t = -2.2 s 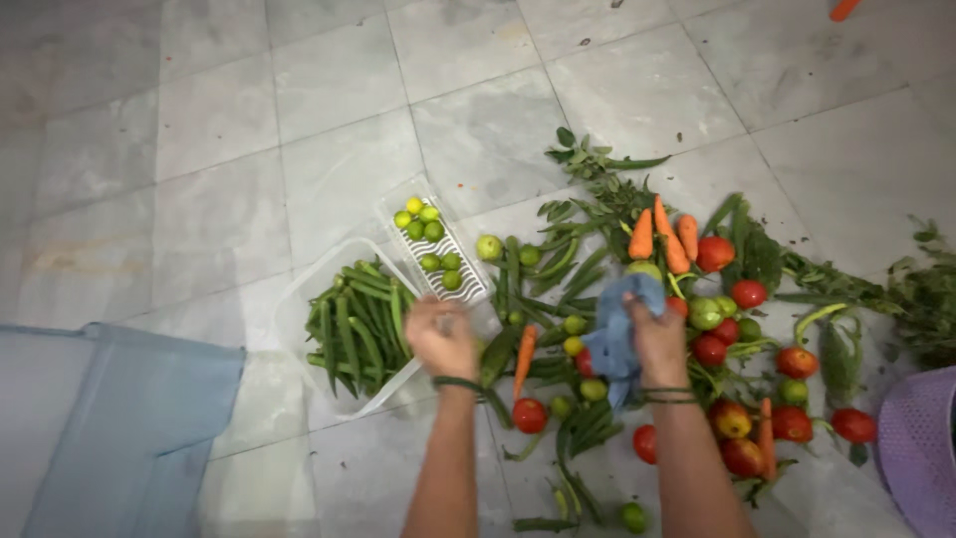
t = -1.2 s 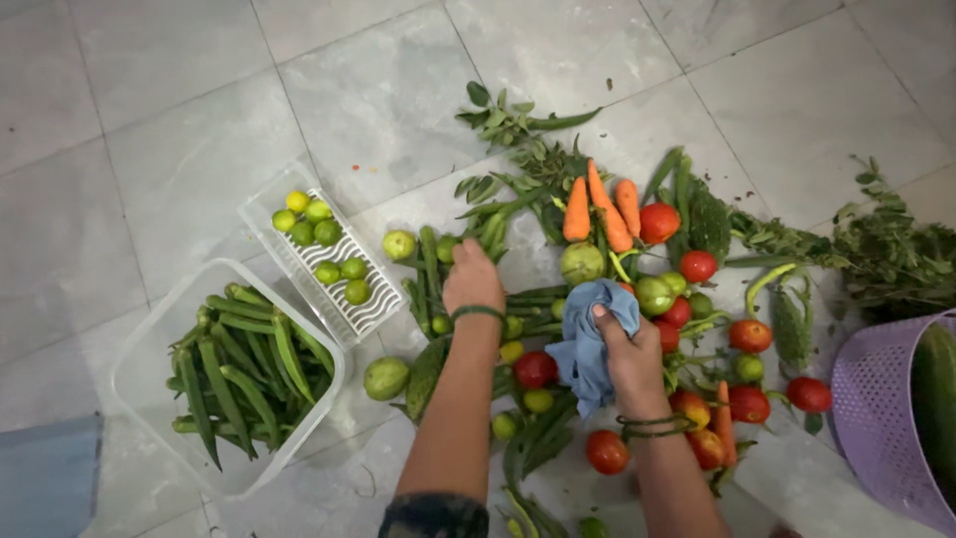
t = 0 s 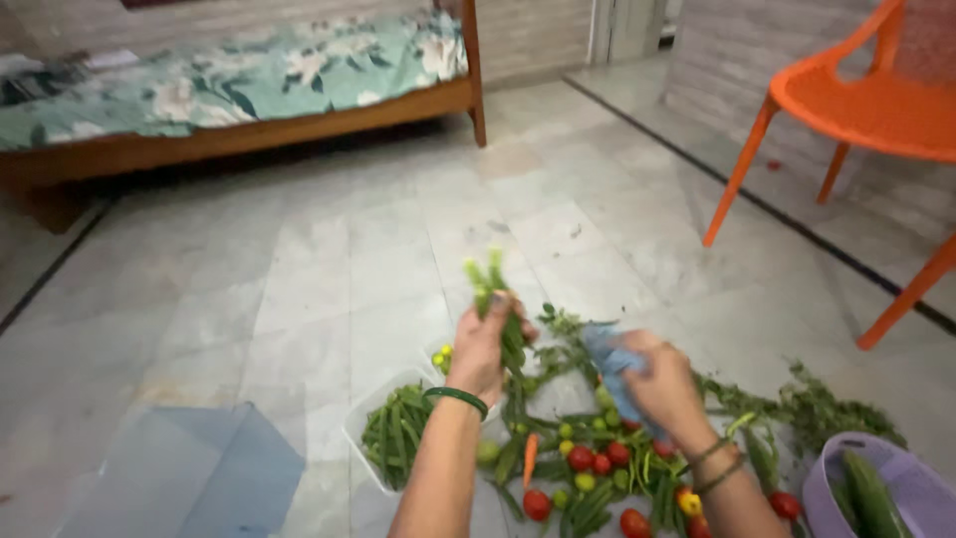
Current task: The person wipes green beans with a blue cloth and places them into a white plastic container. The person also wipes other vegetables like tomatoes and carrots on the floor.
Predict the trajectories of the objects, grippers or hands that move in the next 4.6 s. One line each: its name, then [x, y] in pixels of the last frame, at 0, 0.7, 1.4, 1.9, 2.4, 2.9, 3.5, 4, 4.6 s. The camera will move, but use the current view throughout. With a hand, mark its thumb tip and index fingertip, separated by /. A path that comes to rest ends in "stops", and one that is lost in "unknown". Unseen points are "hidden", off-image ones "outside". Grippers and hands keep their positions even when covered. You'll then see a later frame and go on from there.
blue cloth: [612, 363] [689, 278] [493, 277] [552, 387] [469, 351] [427, 328] [501, 313] [533, 339] [514, 338]
bunch of green okra pods: [497, 306] [522, 343] [506, 340] [464, 307] [422, 291] [392, 298] [458, 309] [462, 316] [465, 325]
left hand: [503, 292]/[514, 298] [527, 297]/[561, 302] [468, 277]/[514, 263] [448, 270]/[458, 272] [437, 282]/[457, 269] [416, 284]/[437, 274] [478, 300]/[487, 272] [473, 299]/[452, 271] [473, 305]/[472, 304]
right hand: [616, 356]/[601, 336] [679, 241]/[665, 217] [511, 307]/[507, 259] [569, 397]/[538, 382] [485, 383]/[447, 342] [448, 361]/[427, 299] [491, 344]/[489, 277] [517, 363]/[514, 359] [519, 359]/[506, 320]

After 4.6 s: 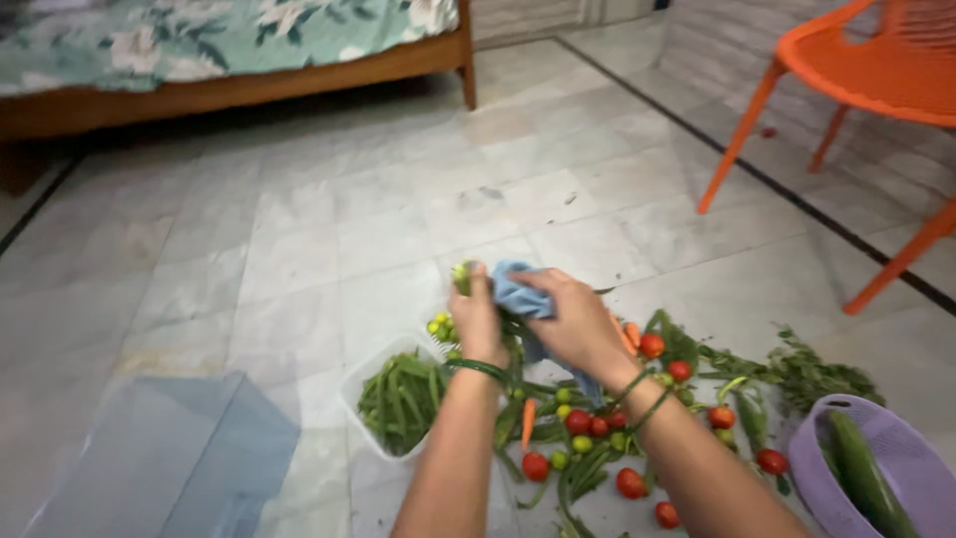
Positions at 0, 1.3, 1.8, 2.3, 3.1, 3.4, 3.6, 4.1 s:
blue cloth: [521, 294] [606, 374] [615, 381] [619, 428] [608, 439] [615, 429] [607, 441] [595, 452]
bunch of green okra pods: [586, 474] [586, 474] [586, 474] hidden hidden [551, 425] [557, 442] [559, 460]
left hand: [477, 263]/[476, 263] [555, 391]/[548, 377] [549, 404]/[540, 393] [599, 470]/[596, 459] [585, 472]/[577, 459] [565, 440]/[546, 428] [572, 465]/[552, 450] [568, 474]/[547, 464]
right hand: [527, 314]/[514, 276] [604, 363]/[604, 351] [616, 371]/[618, 359] [621, 429]/[622, 403] [609, 442]/[611, 416] [618, 427]/[624, 407] [608, 439]/[614, 417] [598, 452]/[601, 430]

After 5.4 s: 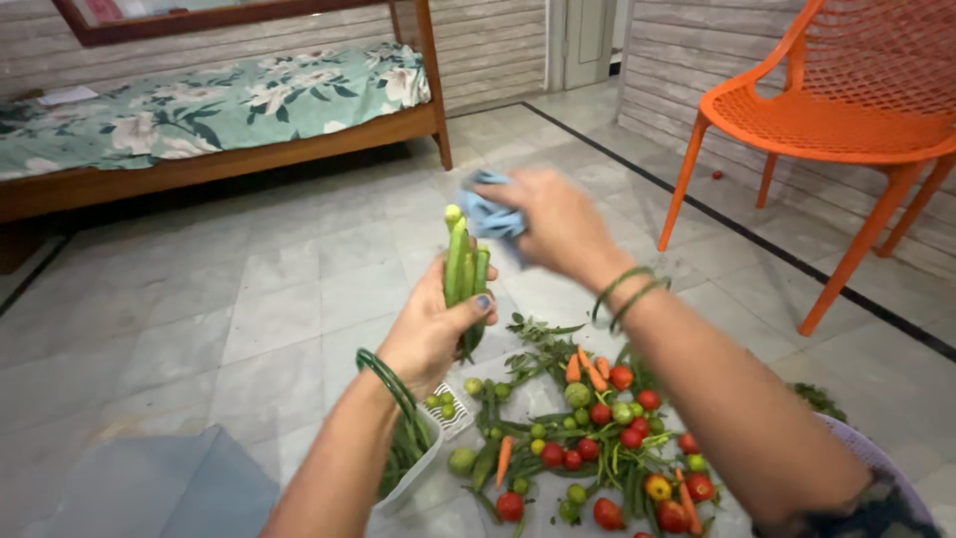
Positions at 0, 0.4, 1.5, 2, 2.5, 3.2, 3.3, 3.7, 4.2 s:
blue cloth: [491, 214] [525, 235] [500, 340] [513, 283] [507, 302] [527, 292] [516, 264] [456, 306] [463, 265]
bunch of green okra pods: [465, 278] [435, 291] [468, 256] [457, 278] [456, 271] [400, 294] [412, 290] [392, 282] [437, 287]
left hand: [485, 297]/[480, 250] [464, 317]/[451, 259] [482, 291]/[444, 237] [443, 262]/[452, 250] [491, 265]/[485, 259] [379, 271]/[387, 260] [403, 268]/[403, 259] [377, 261]/[390, 256] [477, 318]/[456, 268]
right hand: [501, 227]/[467, 184] [530, 251]/[495, 224] [470, 285]/[459, 290] [495, 232]/[489, 250] [489, 240]/[498, 268] [546, 298]/[514, 289] [533, 271]/[505, 241] [500, 317]/[447, 313] [485, 282]/[439, 243]

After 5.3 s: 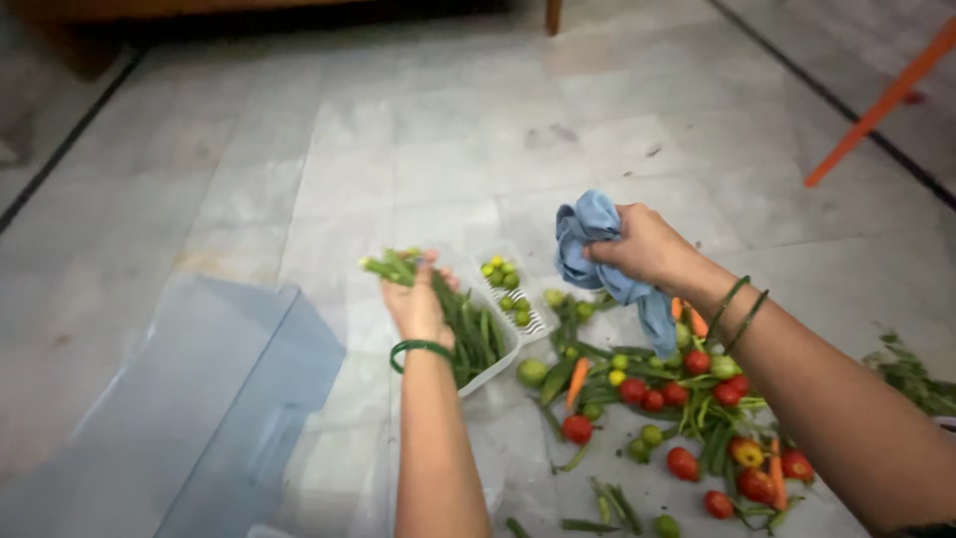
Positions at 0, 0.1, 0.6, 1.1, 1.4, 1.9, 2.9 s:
blue cloth: [595, 251] [560, 250] [544, 268] [697, 288] [678, 330] [703, 345] [585, 355]
bunch of green okra pods: [403, 271] [421, 269] [433, 303] hidden hidden hidden hidden
left hand: [426, 258]/[406, 254] [445, 265]/[427, 261] [448, 305]/[413, 299] [590, 332]/[583, 335] [600, 362]/[590, 341] [588, 390]/[585, 379] [527, 371]/[524, 364]
right hand: [583, 258]/[582, 244] [555, 258]/[555, 245] [538, 267]/[542, 256] [700, 284]/[702, 275] [677, 328]/[680, 314] [707, 352]/[711, 338] [596, 369]/[593, 347]

